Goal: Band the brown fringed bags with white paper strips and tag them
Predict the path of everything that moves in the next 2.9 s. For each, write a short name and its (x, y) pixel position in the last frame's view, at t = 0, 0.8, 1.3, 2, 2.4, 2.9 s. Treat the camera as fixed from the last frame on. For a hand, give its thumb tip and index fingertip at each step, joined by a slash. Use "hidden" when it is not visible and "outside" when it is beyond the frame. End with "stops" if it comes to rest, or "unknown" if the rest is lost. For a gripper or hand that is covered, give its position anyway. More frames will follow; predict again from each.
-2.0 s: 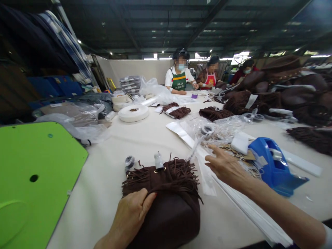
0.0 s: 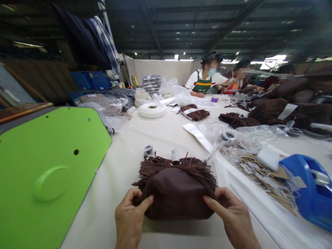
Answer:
left hand: (153, 196)/(142, 200) (152, 200)/(138, 208) (155, 199)/(141, 207) (151, 194)/(140, 196) (167, 212)/(162, 194) (166, 190)/(162, 184)
right hand: (205, 198)/(214, 201) (203, 198)/(211, 206) (183, 194)/(183, 172) (176, 189)/(180, 180) (179, 178)/(183, 169) (177, 177)/(180, 179)

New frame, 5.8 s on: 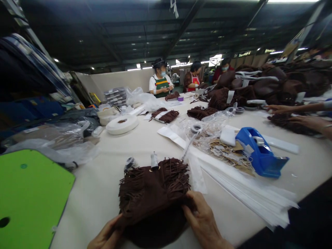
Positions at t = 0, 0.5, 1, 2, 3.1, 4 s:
brown fringed bag: (155, 199) (154, 197) (154, 202) (153, 201) (154, 210) (158, 207)
right hand: (186, 203)/(184, 194) (181, 198)/(179, 195) (184, 196)/(191, 199) (181, 196)/(189, 196) (188, 201)/(198, 201) (201, 209)/(196, 208)

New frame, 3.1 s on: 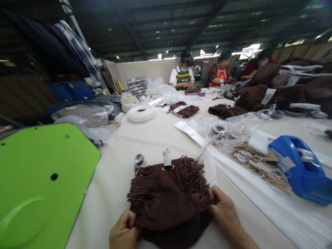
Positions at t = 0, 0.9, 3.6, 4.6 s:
brown fringed bag: (169, 199) (172, 197) (174, 191) (171, 199)
white paper sheet: hidden hidden (182, 248) (200, 237)
left hand: (140, 219)/(128, 228) (175, 232)/(189, 220) (175, 217)/(186, 202) outside/(191, 212)
right hand: (205, 200)/(216, 203) (219, 212)/(214, 210) (207, 242)/(200, 244) (201, 213)/(193, 209)

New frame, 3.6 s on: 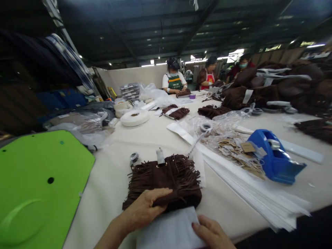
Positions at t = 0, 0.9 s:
brown fringed bag: (163, 184) (162, 192)
white paper sheet: (170, 230) (186, 219)
left hand: (164, 205)/(174, 192) (176, 235)/(178, 200)
right hand: (191, 222)/(187, 227) (186, 200)/(182, 199)

